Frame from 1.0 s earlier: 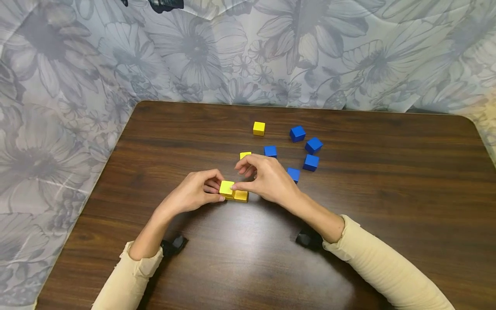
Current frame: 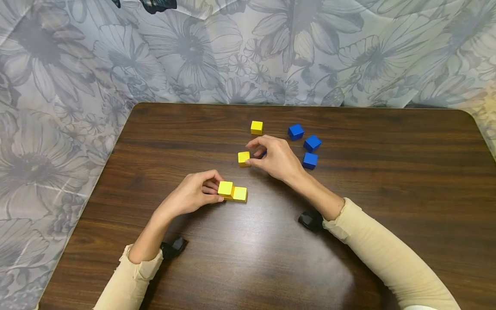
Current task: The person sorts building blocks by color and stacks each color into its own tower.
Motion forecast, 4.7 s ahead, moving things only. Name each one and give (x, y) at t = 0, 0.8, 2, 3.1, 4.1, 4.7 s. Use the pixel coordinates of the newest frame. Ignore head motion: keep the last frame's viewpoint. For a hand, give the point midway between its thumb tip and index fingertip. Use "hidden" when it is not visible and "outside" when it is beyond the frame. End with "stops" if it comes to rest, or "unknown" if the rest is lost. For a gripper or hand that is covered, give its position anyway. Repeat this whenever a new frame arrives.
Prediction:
yellow block: (243, 158) (244, 159) (246, 158) (246, 174) (239, 188) (238, 190)
right hand: (254, 155) (253, 159) (255, 158) (255, 176) (248, 191) (249, 193)

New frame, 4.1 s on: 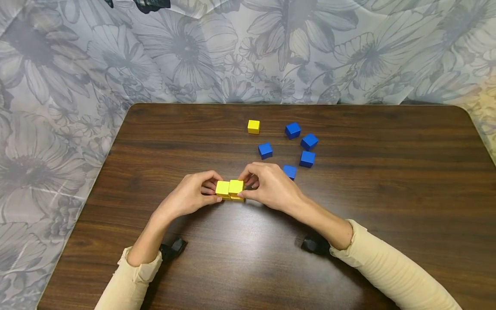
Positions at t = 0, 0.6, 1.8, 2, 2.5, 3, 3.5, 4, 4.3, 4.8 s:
right hand: (246, 190) (246, 192) (244, 191) (246, 183) (253, 156) (258, 137) (258, 128) (262, 123) stops

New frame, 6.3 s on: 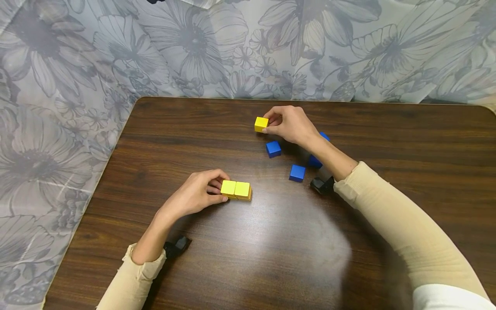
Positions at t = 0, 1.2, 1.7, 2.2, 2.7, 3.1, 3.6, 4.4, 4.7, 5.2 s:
yellow block: (261, 125) (253, 141) (250, 154) (244, 167) (237, 177) (234, 183) stops
right hand: (271, 126) (264, 143) (260, 157) (255, 171) (248, 182) (244, 187) (243, 190) (258, 185) (268, 184) (296, 173)

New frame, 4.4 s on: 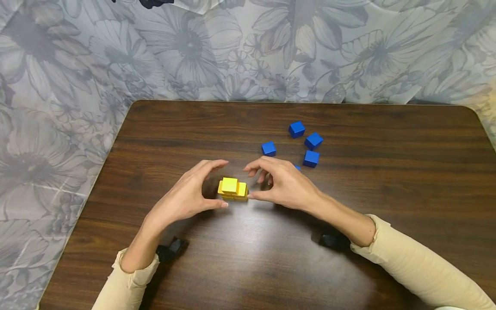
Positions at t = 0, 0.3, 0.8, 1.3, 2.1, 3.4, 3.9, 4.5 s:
blue block: (298, 168) (298, 168) (298, 168) (298, 168) (298, 168) (300, 176) (302, 181) (306, 190)
left hand: (234, 185) (241, 186) (258, 175) (282, 177) (306, 176) (301, 177) (303, 180) (305, 186)
right hand: (253, 185) (264, 183) (291, 171) (308, 169) (313, 171) (308, 176) (309, 181) (311, 188)

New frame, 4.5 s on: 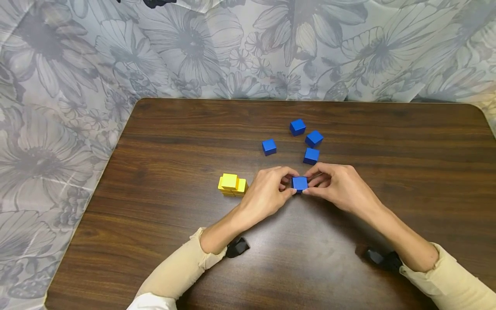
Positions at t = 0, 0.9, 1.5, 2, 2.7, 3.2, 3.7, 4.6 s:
right hand: (310, 186) (308, 193) (307, 194) (318, 172) (325, 154) (322, 153) (319, 155) (325, 161)

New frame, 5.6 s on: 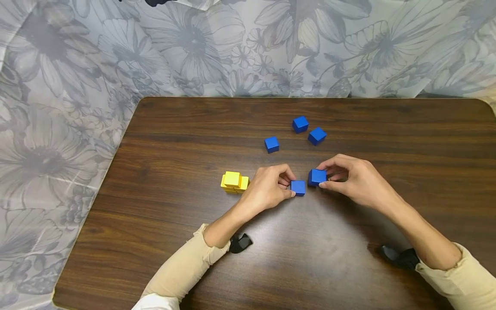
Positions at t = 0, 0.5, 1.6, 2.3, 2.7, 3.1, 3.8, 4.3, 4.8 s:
blue block: (317, 177) (315, 184) (312, 187) stops
right hand: (327, 179) (323, 185) (320, 189) (318, 189) (321, 180) (326, 163) (331, 140) (332, 132) (330, 132)

